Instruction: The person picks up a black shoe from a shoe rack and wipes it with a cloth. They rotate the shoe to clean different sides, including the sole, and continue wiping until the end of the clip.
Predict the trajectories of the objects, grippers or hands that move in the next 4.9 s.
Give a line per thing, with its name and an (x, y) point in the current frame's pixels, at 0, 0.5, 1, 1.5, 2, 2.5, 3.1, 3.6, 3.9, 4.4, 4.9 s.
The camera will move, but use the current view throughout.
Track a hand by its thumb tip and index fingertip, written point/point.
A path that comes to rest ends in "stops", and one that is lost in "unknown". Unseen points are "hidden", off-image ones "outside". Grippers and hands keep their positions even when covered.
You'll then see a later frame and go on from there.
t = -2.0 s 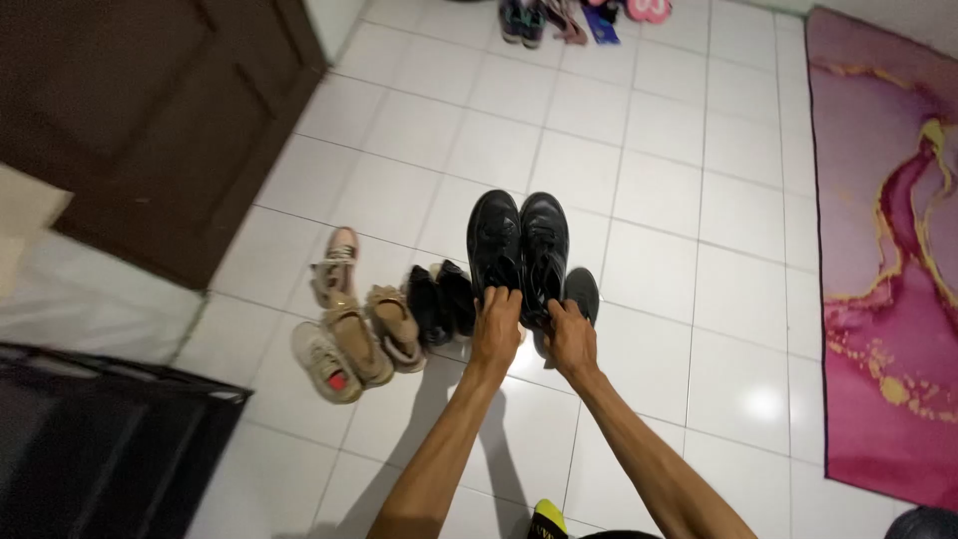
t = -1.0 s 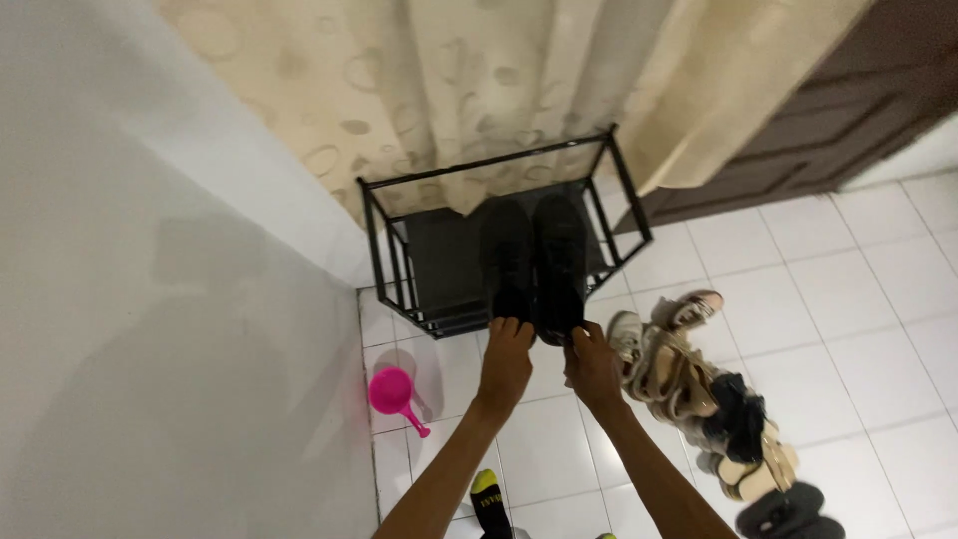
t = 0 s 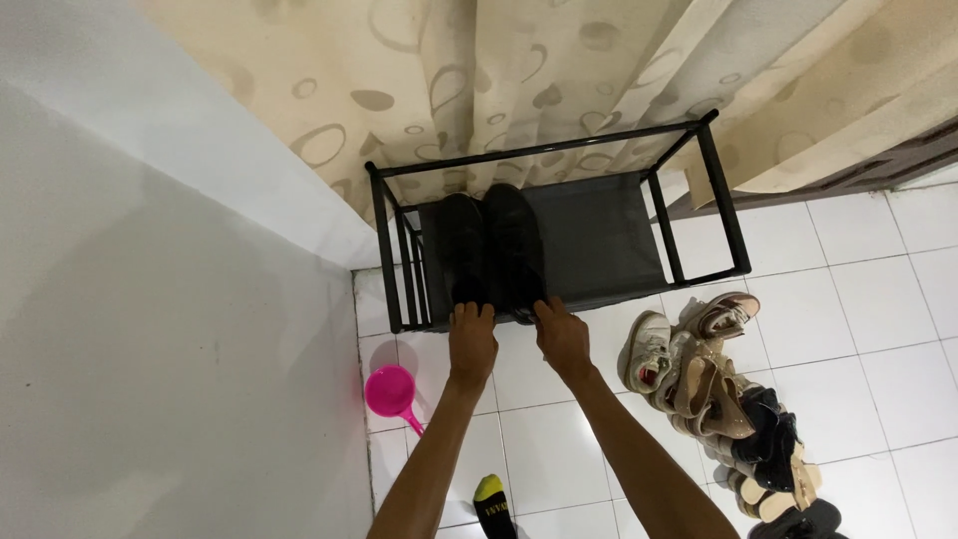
black leather lace-up shoe: (461, 252) (456, 256) (454, 263) (438, 258) (444, 261) (538, 351) stops
black leather lace-up shoe: (515, 250) (511, 253) (519, 260) (498, 267) (511, 269) (633, 324) (920, 538) outside outside outside outside
folded beige cloth: hidden hidden hidden hidden hidden (682, 488) outside outside outside outside outside
left hand: (483, 330)/(491, 315) (485, 332)/(463, 294) (463, 326)/(456, 317) (455, 328)/(455, 321) (490, 323)/(454, 300) (612, 337)/(622, 313) outside/(832, 441) outside/(883, 456) outside/(931, 444) outside/(942, 450) outside
right hand: (541, 319)/(540, 317) (545, 315)/(543, 308) (552, 322)/(552, 317) (533, 328)/(532, 322) (548, 342)/(549, 336) (671, 463)/(681, 428) outside outside outside outside outside

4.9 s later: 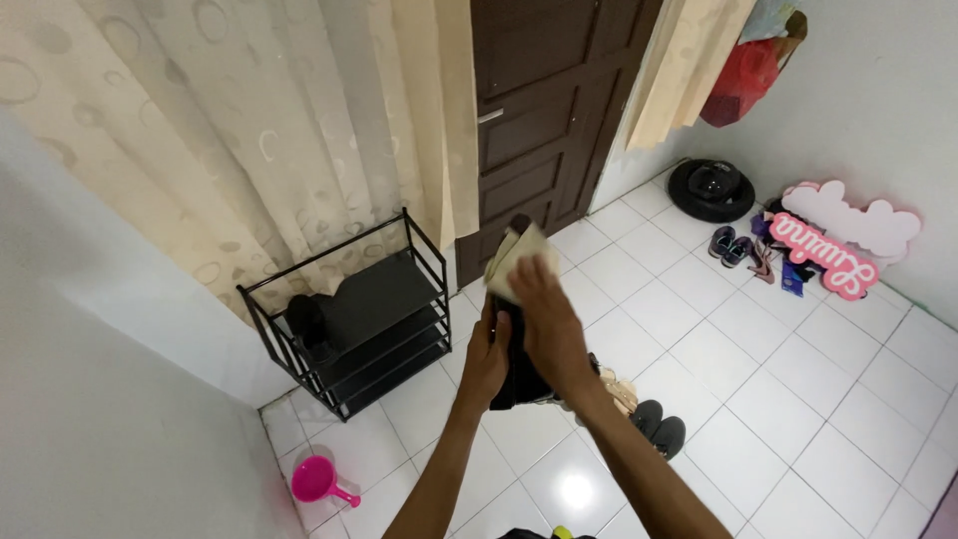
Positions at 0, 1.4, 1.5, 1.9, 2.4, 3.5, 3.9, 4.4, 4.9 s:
black leather lace-up shoe: (518, 322) (557, 321) (558, 325) (554, 334) (571, 329) (582, 319) (583, 319) (575, 298) (574, 308)
folded beige cloth: (519, 262) (623, 237) (626, 221) (564, 260) (616, 277) (600, 340) (620, 311) (575, 363) (598, 289)
left hand: (506, 304)/(496, 288) (534, 308)/(522, 292) (535, 315)/(522, 297) (549, 321)/(533, 294) (547, 311)/(536, 295) (575, 317)/(560, 292) (576, 313)/(559, 285) (557, 300)/(542, 272) (567, 304)/(550, 277)
right hand: (515, 305)/(507, 274) (646, 245)/(652, 226) (633, 226)/(645, 203) (563, 292)/(542, 270) (628, 289)/(628, 263) (585, 368)/(588, 345) (620, 331)/(621, 305) (579, 393)/(570, 374) (585, 317)/(591, 283)

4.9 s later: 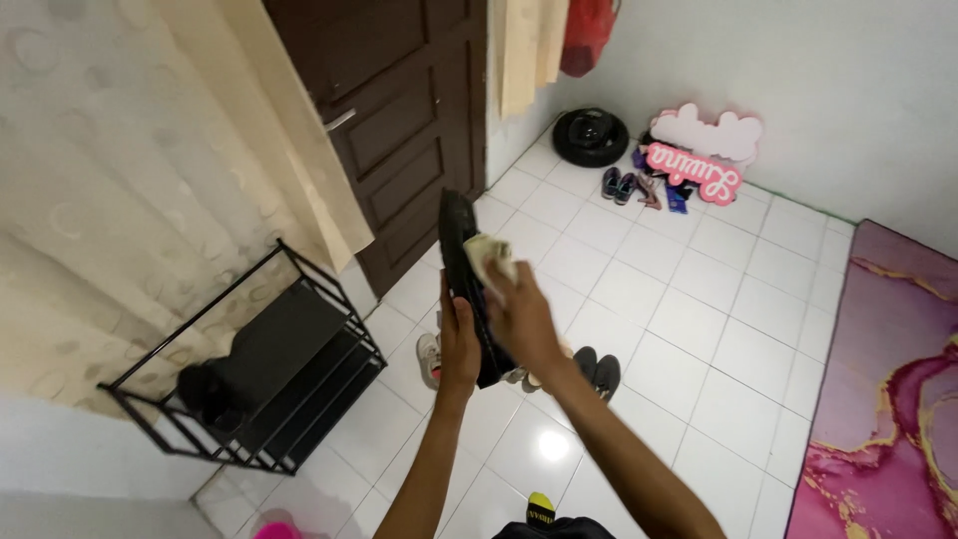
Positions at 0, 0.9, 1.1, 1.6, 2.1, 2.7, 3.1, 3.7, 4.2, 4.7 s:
black leather lace-up shoe: (472, 289) (540, 269) (549, 274) (530, 290) (496, 309) (484, 319) (493, 322) (496, 328) (499, 338) (503, 338)
folded beige cloth: (491, 262) (547, 301) (564, 329) (564, 285) (555, 235) (550, 300) (501, 275) (514, 299) (521, 309) (536, 315)
left hand: (459, 288)/(444, 265) (525, 264)/(512, 246) (530, 273)/(523, 263) (520, 281)/(506, 269) (466, 295)/(483, 300) (448, 307)/(466, 311) (464, 295)/(460, 291) (458, 315)/(471, 305) (465, 317)/(483, 304) (470, 312)/(492, 313)
right hand: (488, 292)/(483, 259) (549, 335)/(542, 316) (568, 355)/(557, 338) (552, 315)/(545, 290) (552, 253)/(547, 226) (560, 306)/(551, 293) (497, 301)/(495, 277) (538, 299)/(541, 283) (532, 308)/(543, 280) (536, 315)/(558, 264)

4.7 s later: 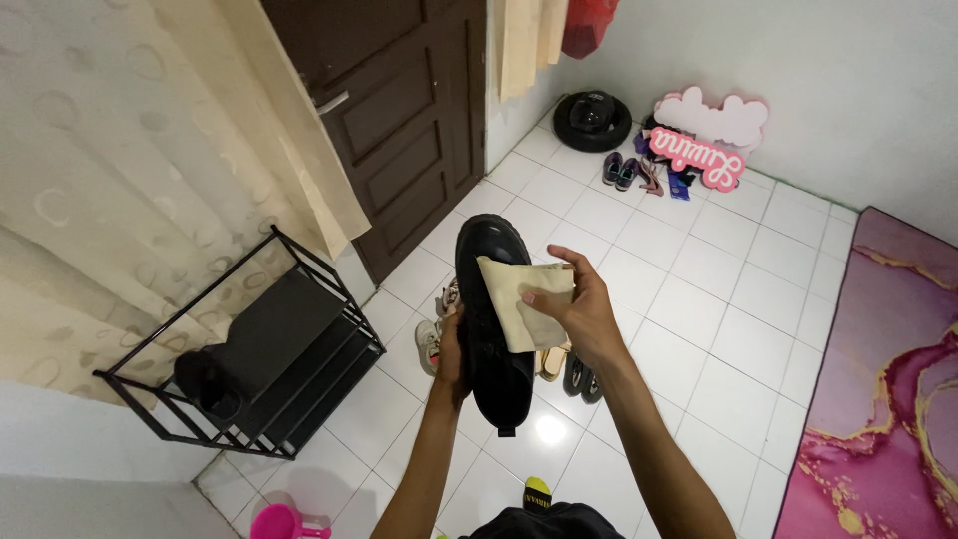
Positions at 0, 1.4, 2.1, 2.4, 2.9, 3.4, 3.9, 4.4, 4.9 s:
black leather lace-up shoe: (493, 325) (494, 325) (525, 320) (544, 313) (550, 326) (585, 312) (627, 318) (652, 289) (629, 319)
folded beige cloth: (525, 302) (514, 299) (556, 290) (565, 299) (591, 266) (669, 287) (678, 311) (669, 305) (695, 221)
left hand: (460, 299)/(482, 299) (461, 305)/(479, 304) (484, 303)/(505, 293) (528, 285)/(513, 278) (533, 296)/(525, 287) (583, 287)/(562, 273) (632, 288)/(604, 279) (645, 264)/(643, 273) (624, 288)/(606, 280)
right hand: (525, 302)/(548, 251) (530, 313)/(520, 294) (556, 313)/(583, 260) (571, 327)/(560, 284) (592, 291)/(581, 248) (672, 308)/(677, 275) (692, 348)/(685, 309) (673, 342)/(667, 299) (695, 246)/(699, 211)

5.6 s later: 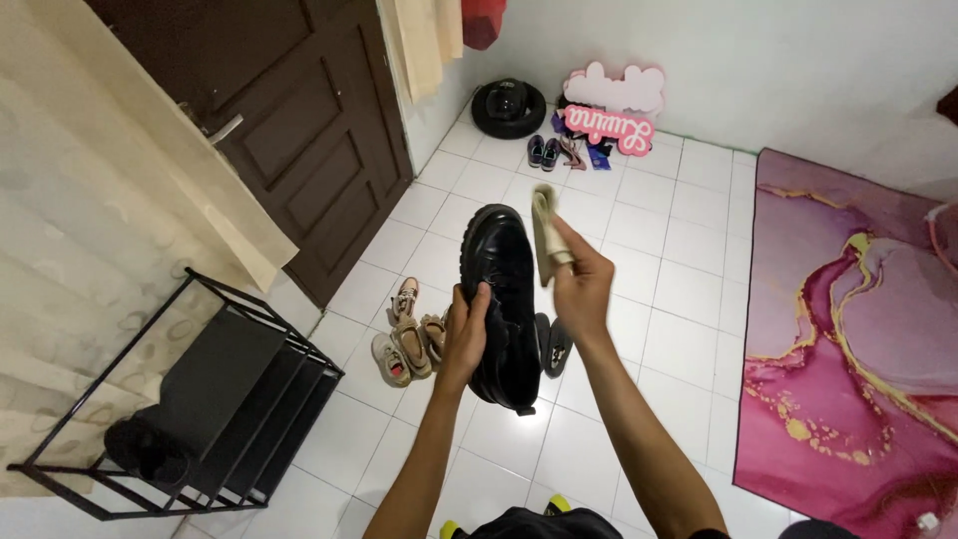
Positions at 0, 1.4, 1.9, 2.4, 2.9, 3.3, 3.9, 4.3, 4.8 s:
black leather lace-up shoe: (501, 308) (632, 330) (568, 282) (507, 272) (478, 292) (449, 287) (439, 276) (438, 270) (436, 281)
folded beige cloth: (548, 232) (667, 254) (585, 277) (531, 333) (530, 282) (477, 344) (464, 313) (507, 347) (506, 300)
left hand: (492, 280)/(468, 282) (623, 302)/(627, 296) (562, 268)/(555, 257) (485, 257)/(468, 239) (470, 270)/(448, 267) (435, 272)/(408, 258) (425, 262)/(400, 247) (404, 246)/(382, 246) (406, 266)/(395, 296)
right hand: (561, 259)/(551, 211) (667, 293)/(663, 245) (604, 315)/(582, 274) (545, 358)/(520, 334) (527, 303)/(524, 273) (488, 368)/(463, 346) (474, 340)/(447, 313) (524, 368)/(493, 349) (503, 325)/(482, 302)

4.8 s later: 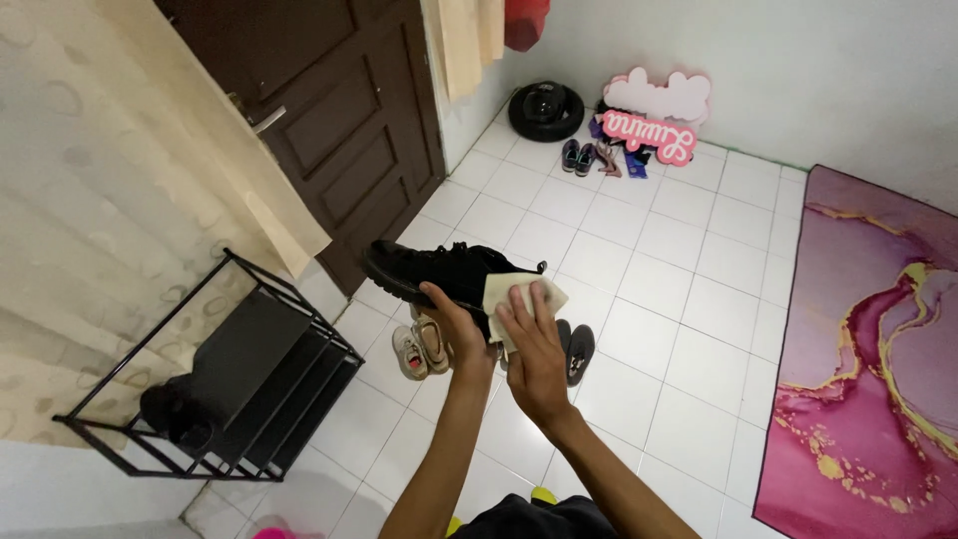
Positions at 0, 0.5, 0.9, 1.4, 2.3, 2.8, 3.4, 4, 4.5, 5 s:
black leather lace-up shoe: (454, 281) (447, 289) (422, 288) (450, 275) (447, 281) (443, 281) (422, 306) (425, 306) (436, 313) (425, 343)
folded beige cloth: (521, 305) (544, 314) (510, 338) (493, 318) (494, 328) (503, 353) (502, 255) (391, 299) (449, 194) (398, 292)
left hand: (424, 265)/(413, 294) (408, 274)/(400, 286) (393, 275)/(383, 299) (434, 273)/(397, 269) (431, 284)/(392, 287) (409, 274)/(386, 268) (379, 298)/(369, 284) (411, 323)/(391, 308) (407, 322)/(384, 291) (400, 341)/(377, 315)
right hand: (516, 330)/(497, 306) (548, 334)/(556, 298) (519, 367)/(518, 327) (497, 347)/(475, 334) (502, 355)/(481, 349) (509, 365)/(488, 359) (508, 248)/(511, 231) (410, 318)/(376, 302) (461, 208)/(446, 181) (425, 310)/(383, 298)

